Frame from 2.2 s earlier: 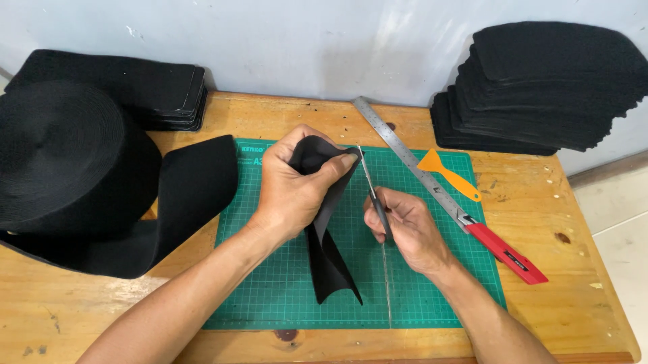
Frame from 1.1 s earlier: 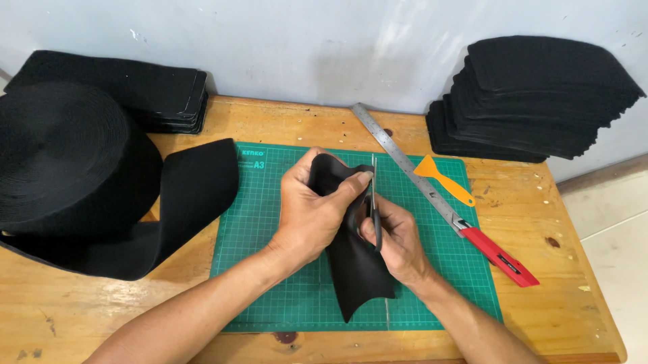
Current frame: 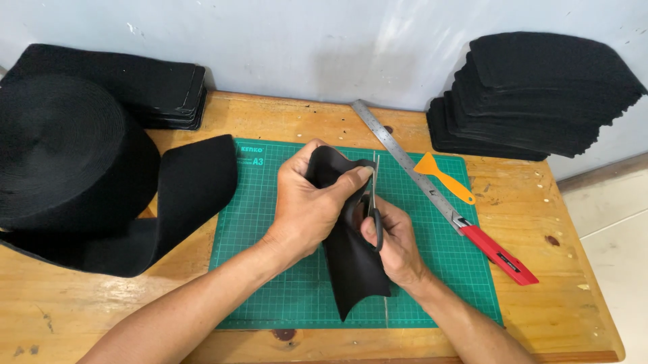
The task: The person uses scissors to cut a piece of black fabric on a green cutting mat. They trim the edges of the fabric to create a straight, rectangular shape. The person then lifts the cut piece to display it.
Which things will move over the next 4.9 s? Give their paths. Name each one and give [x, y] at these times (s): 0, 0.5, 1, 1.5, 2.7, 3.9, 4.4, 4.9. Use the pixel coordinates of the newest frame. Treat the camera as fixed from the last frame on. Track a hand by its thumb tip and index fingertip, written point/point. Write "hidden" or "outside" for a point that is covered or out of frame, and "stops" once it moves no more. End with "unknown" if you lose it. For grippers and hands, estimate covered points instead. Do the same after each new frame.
black-handled scissors: [374, 204] [373, 202] [374, 204] [374, 204] [366, 205] [362, 209] stops
rectangular black fabric piece: [347, 235] [345, 234] [346, 236] [342, 234] [295, 225] [281, 224] stops
left hand: [368, 168]/[350, 172] [368, 168]/[350, 174] [369, 172]/[353, 174] [366, 171]/[352, 171] [352, 171]/[340, 164] [340, 175]/[330, 168] stops
right hand: [360, 215]/[357, 232] [362, 211]/[355, 228] [364, 220]/[358, 233] [363, 215]/[355, 229] [358, 223]/[358, 237] [356, 229]/[359, 242] stops

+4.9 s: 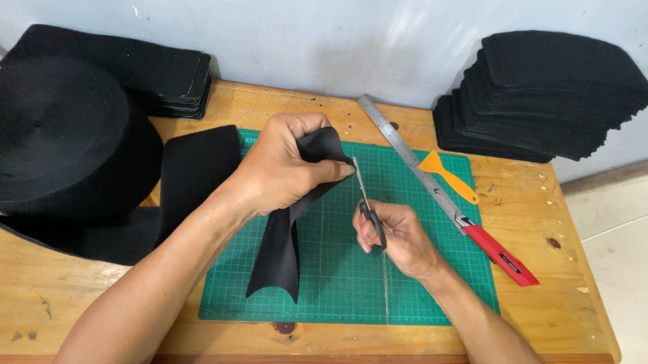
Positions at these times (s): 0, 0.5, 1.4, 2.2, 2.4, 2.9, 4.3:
black-handled scissors: [367, 204] [383, 191] [401, 182] [381, 194] [382, 194] [392, 181] [379, 194]
rectangular black fabric piece: [288, 216] [298, 214] [343, 226] [339, 221] [337, 218] [336, 217] [324, 219]
left hand: [345, 169]/[338, 162] [355, 160]/[347, 150] [365, 160]/[351, 162] [356, 150]/[331, 160] [352, 149]/[328, 158] [357, 153]/[337, 158] [355, 150]/[332, 156]
right hand: [360, 224]/[365, 238] [376, 206]/[379, 225] [394, 192]/[381, 209] [367, 209]/[368, 223] [370, 207]/[370, 226] [383, 190]/[382, 208] [367, 211]/[372, 226]

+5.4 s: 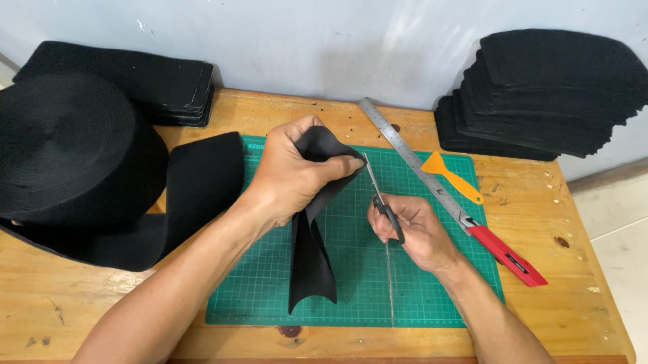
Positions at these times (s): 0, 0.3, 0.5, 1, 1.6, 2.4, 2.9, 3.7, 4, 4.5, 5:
black-handled scissors: [381, 199] [379, 201] [379, 204] [379, 205] [375, 205] [373, 205] [378, 197] [376, 199] [414, 182] [485, 144] [417, 160]
rectangular black fabric piece: [308, 217] [297, 216] [292, 217] [286, 214] [284, 212] [285, 212] [298, 212] [339, 224] [338, 230] [352, 242] [337, 233]
left hand: [355, 161]/[337, 155] [356, 164]/[338, 155] [352, 170]/[337, 158] [350, 168]/[337, 156] [347, 168]/[336, 156] [346, 168]/[336, 156] [345, 154]/[331, 149] [357, 153]/[328, 166] [371, 171]/[365, 154] [376, 189]/[387, 194] [370, 178]/[375, 179]
right hand: [374, 218]/[382, 235] [371, 221]/[383, 236] [373, 227]/[382, 237] [373, 226]/[380, 238] [366, 227]/[381, 240] [363, 224]/[381, 240] [369, 214]/[381, 232] [363, 211]/[367, 228] [397, 190]/[390, 187] [455, 146]/[470, 154] [399, 181]/[428, 163]

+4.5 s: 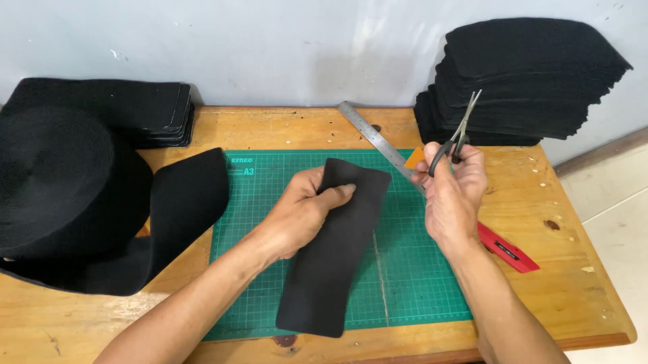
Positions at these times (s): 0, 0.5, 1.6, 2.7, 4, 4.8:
black-handled scissors: [457, 136] [393, 159] [363, 185] [357, 197] stops
rectangular black fabric piece: [334, 246] [320, 239] [312, 219] [300, 213] [303, 218] [307, 216]
left hand: [352, 192]/[364, 195] [347, 181]/[352, 182] [328, 158]/[321, 174] [325, 157]/[325, 143] [328, 160]/[330, 148] [329, 164]/[326, 146]
right hand: [428, 141]/[444, 148] [378, 181]/[404, 160] [350, 208]/[370, 186] [345, 214]/[356, 223] stops

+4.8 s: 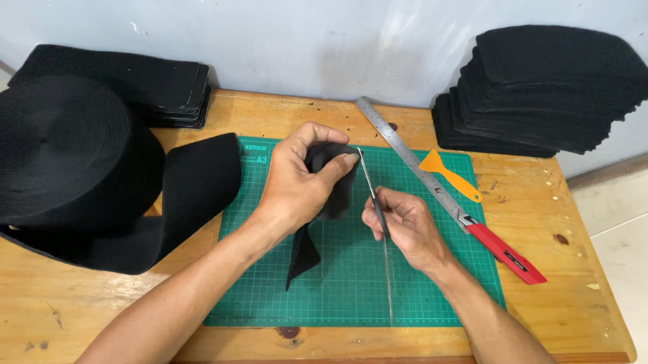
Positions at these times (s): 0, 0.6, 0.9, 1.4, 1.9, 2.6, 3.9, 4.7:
rectangular black fabric piece: [322, 210] [333, 225] [332, 226] [338, 226] [338, 226] [333, 223] [311, 219] [315, 222]
left hand: [349, 159]/[347, 141] [363, 169]/[360, 156] [361, 170]/[358, 157] [365, 170]/[361, 157] [365, 169]/[360, 156] [364, 173]/[363, 159] [352, 178]/[357, 162] [355, 182]/[362, 164]

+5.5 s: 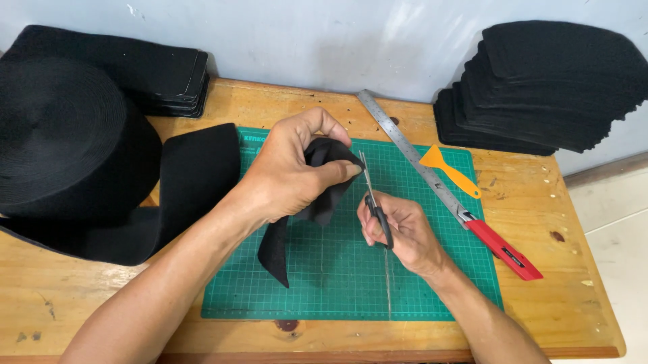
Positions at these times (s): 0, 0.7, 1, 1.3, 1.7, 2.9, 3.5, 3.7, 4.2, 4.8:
left hand: [350, 174]/[352, 149] [345, 178]/[349, 156] [343, 172]/[347, 151] [344, 177]/[349, 156] [343, 173]/[350, 154] [339, 158]/[340, 136] [344, 161]/[339, 132] [344, 164]/[340, 135] [348, 166]/[342, 140] [347, 164]/[340, 140]

